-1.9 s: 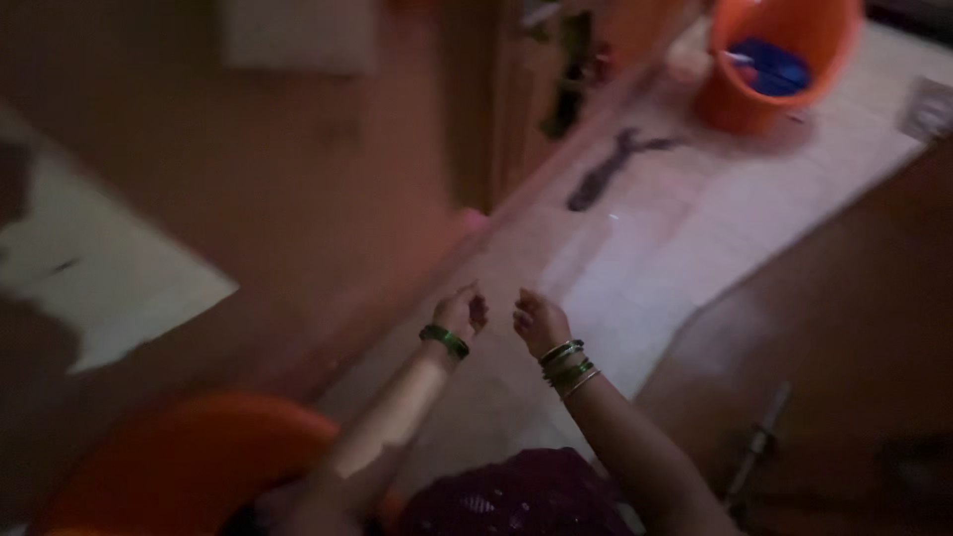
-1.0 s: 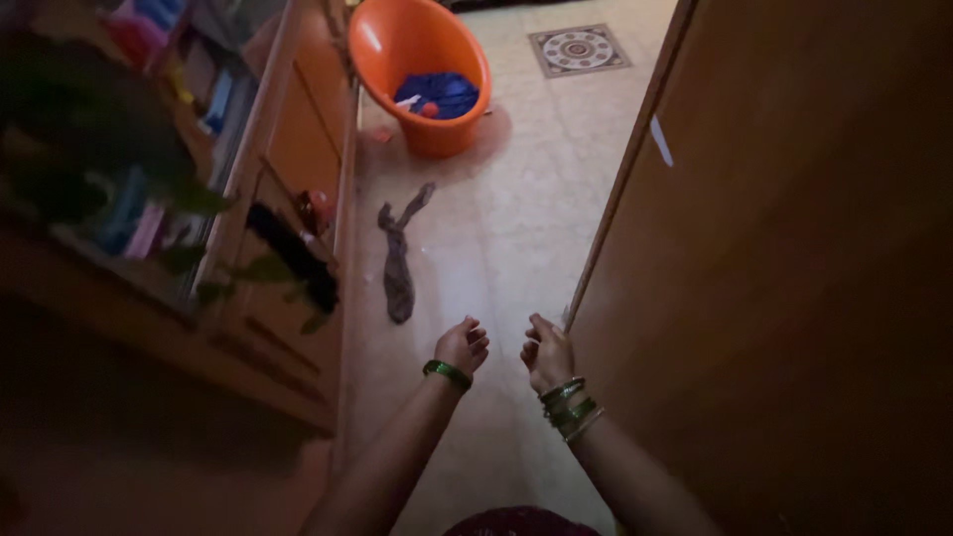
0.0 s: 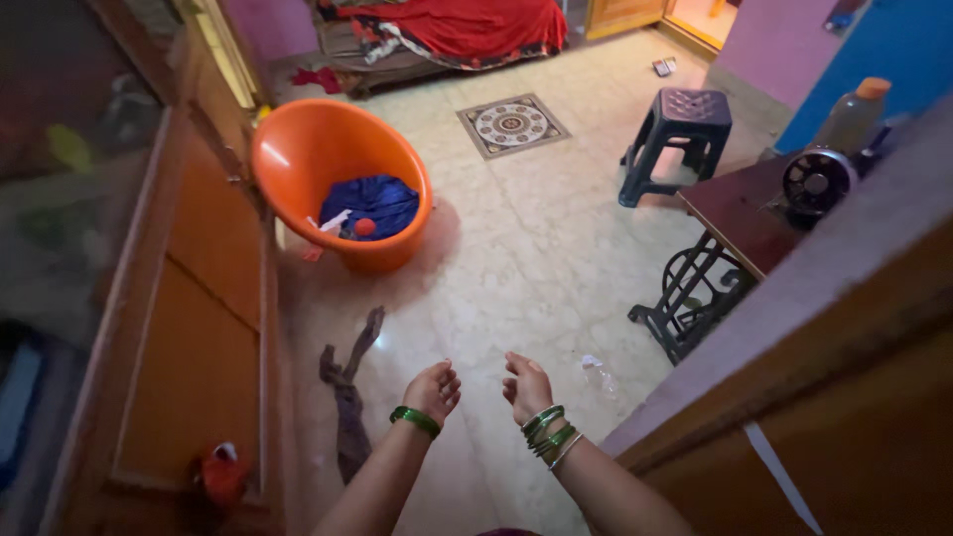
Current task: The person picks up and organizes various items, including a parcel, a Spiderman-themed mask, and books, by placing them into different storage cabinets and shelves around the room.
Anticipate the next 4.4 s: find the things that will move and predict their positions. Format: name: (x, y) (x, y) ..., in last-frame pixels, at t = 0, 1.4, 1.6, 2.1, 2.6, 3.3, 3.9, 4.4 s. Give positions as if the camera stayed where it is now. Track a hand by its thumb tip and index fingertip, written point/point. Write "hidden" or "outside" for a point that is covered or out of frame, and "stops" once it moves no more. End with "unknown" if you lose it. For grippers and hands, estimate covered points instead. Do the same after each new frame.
plastic bottle with orange cap: (849, 124) (849, 124) (849, 124) (849, 124) (849, 124) (849, 124) (894, 107) (894, 126)
left hand: (448, 361)/(446, 368) (625, 52)/(627, 56) (651, 40)/(653, 45) (726, 11)/(728, 15) (797, 1)/(790, 2) (898, 4)/(888, 9) (914, 25)/(907, 36) (927, 2)/outside
right hand: (511, 353)/(511, 358) (759, 148)/(755, 151) (777, 126)/(771, 130) (812, 113)/(808, 114) (861, 86)/(857, 89) outside outside outside

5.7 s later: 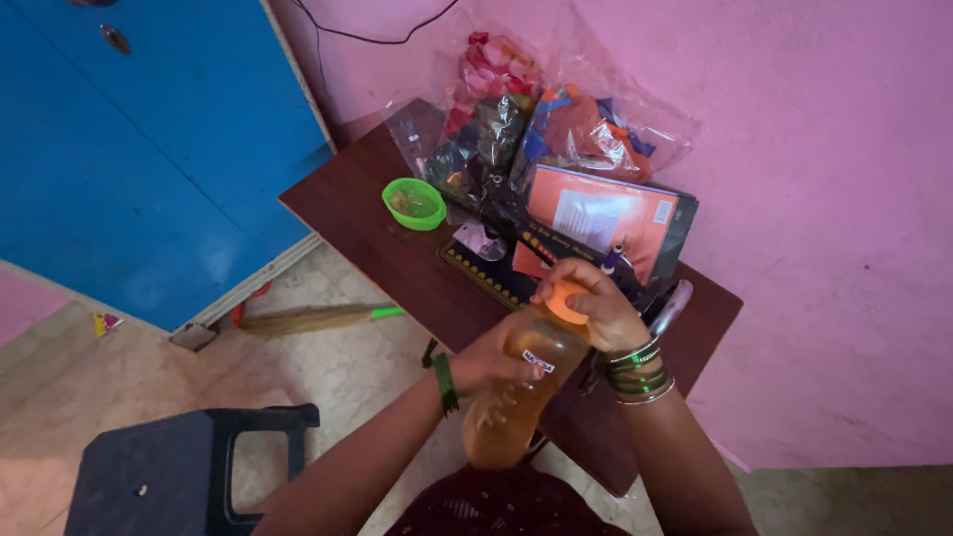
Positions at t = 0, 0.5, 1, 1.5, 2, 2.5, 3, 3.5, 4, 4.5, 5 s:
plastic bottle with orange cap: (524, 378) (521, 378) (518, 381) (520, 382) (510, 384) (500, 394) (492, 394) (492, 377) (472, 363) (464, 327) (483, 322)
left hand: (540, 374)/(557, 319) (542, 370)/(551, 317) (540, 378)/(547, 316) (542, 379)/(545, 314) (536, 375)/(528, 315) (514, 390)/(525, 326) (505, 381)/(517, 335) (502, 366)/(505, 311) (441, 335)/(439, 295) (472, 346)/(435, 297) (497, 329)/(470, 271)
right hand: (570, 301)/(551, 272) (560, 297)/(537, 269) (553, 299)/(537, 277) (569, 285)/(541, 255) (543, 293)/(537, 284) (552, 331)/(514, 297) (518, 326)/(512, 311) (528, 309)/(527, 281) (481, 359)/(477, 321) (455, 360)/(469, 291) (475, 354)/(503, 294)

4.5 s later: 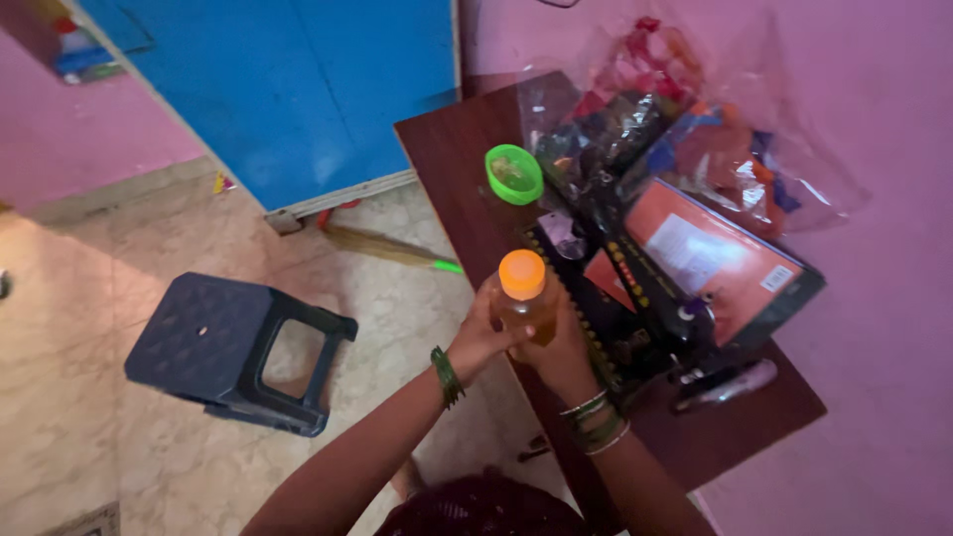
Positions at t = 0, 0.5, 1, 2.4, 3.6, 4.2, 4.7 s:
plastic bottle with orange cap: (526, 305) (549, 308) (547, 314) (553, 303) (553, 303) (553, 303) hidden
orange-backed picture book: (712, 266) (712, 266) (682, 245) (753, 215) outside outside outside
left hand: (531, 328)/(510, 268) (560, 320)/(554, 255) (552, 329)/(554, 272) (524, 320)/(508, 276) (643, 509)/(652, 415) outside outside
right hand: (510, 335)/(545, 273) (531, 336)/(578, 288) (741, 240)/(756, 225) (776, 220)/(800, 205) outside outside outside

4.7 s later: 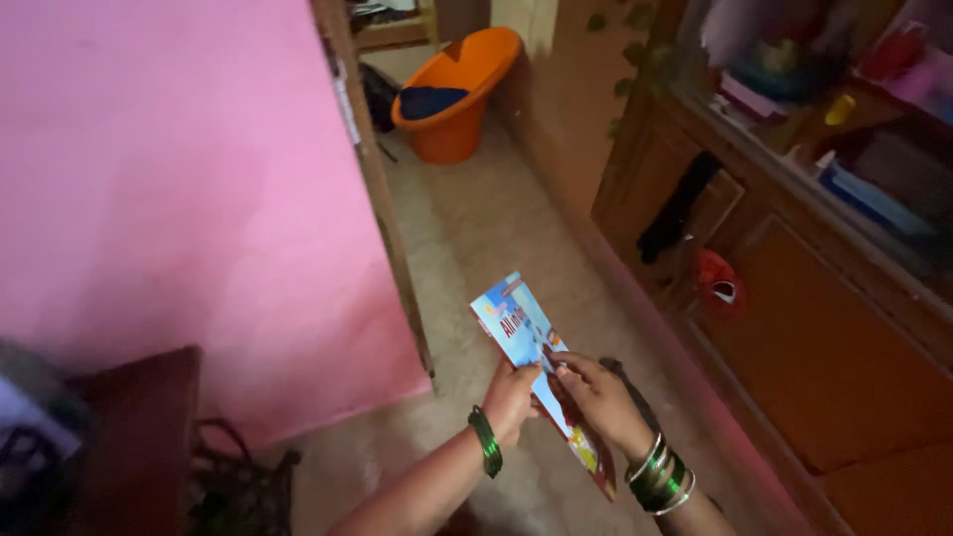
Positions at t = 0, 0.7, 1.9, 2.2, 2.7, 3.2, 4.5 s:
orange-backed picture book: (541, 372) (530, 234) (430, 85) (412, 58) (384, 32) (359, 19) outside
left hand: (536, 366)/(539, 336) (499, 199)/(515, 201) (427, 98)/(439, 102) (405, 72)/(416, 77) (377, 34)/(388, 40) (348, 16)/(358, 24) (323, 19)/(330, 19)
right hand: (562, 373)/(553, 360) (565, 230)/(552, 238) (440, 62)/(432, 59) (426, 40)/(417, 36) (403, 18)/(400, 15) (379, 7)/(380, 8) outside

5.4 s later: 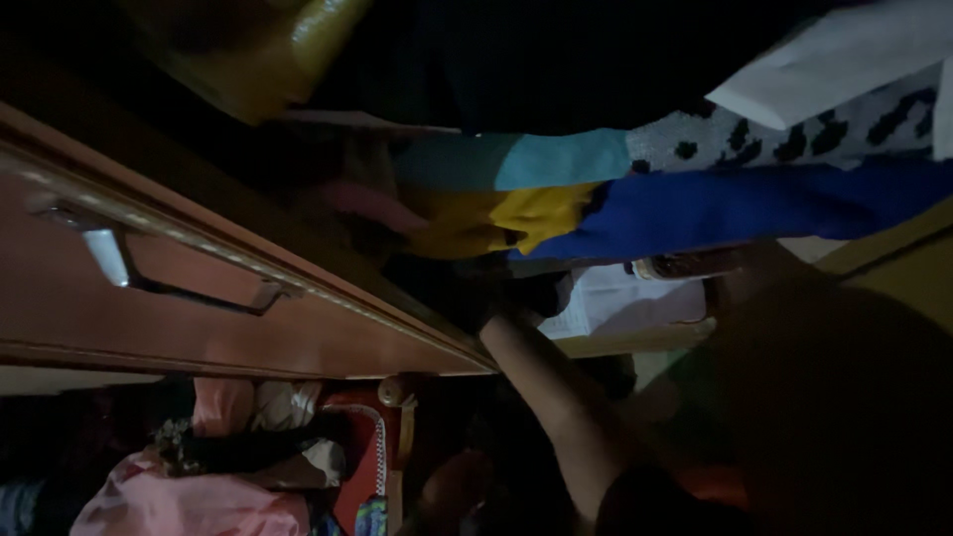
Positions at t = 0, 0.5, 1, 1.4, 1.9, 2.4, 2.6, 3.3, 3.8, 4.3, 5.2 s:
left hand: (453, 438)/(468, 436) (456, 443)/(468, 441) (483, 446)/(478, 440) (531, 442)/(522, 450) outside outside unknown
right hand: (448, 273)/(455, 271) (451, 280)/(458, 266) (553, 325)/(564, 303) (685, 428)/(679, 413) outside unknown

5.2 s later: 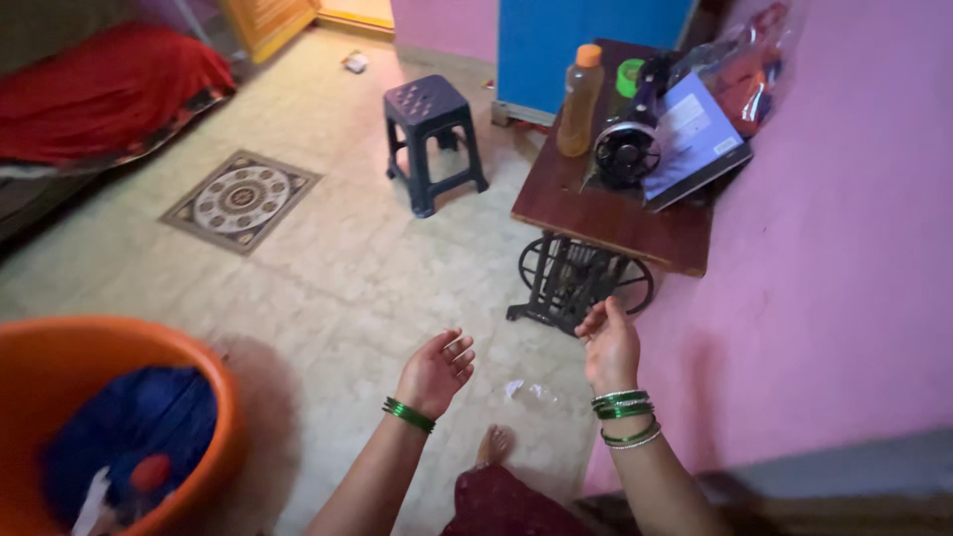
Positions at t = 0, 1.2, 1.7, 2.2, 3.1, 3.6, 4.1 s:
lavender-backed book: (692, 141) (692, 141) (679, 142) (680, 120) (684, 38) (692, 135) (705, 398)
left hand: (445, 336)/(455, 335) (554, 112)/(561, 120) (567, 102)/(572, 109) (585, 114)/(590, 124) (600, 114)/(611, 125) (632, 114)/(662, 128) (669, 315)/(711, 373)
right hand: (613, 300)/(603, 309) (691, 173)/(691, 182) (683, 167)/(690, 176) (686, 138)/(689, 143) (673, 79)/(691, 70) (661, 176)/(687, 170) (590, 495)/(627, 514)

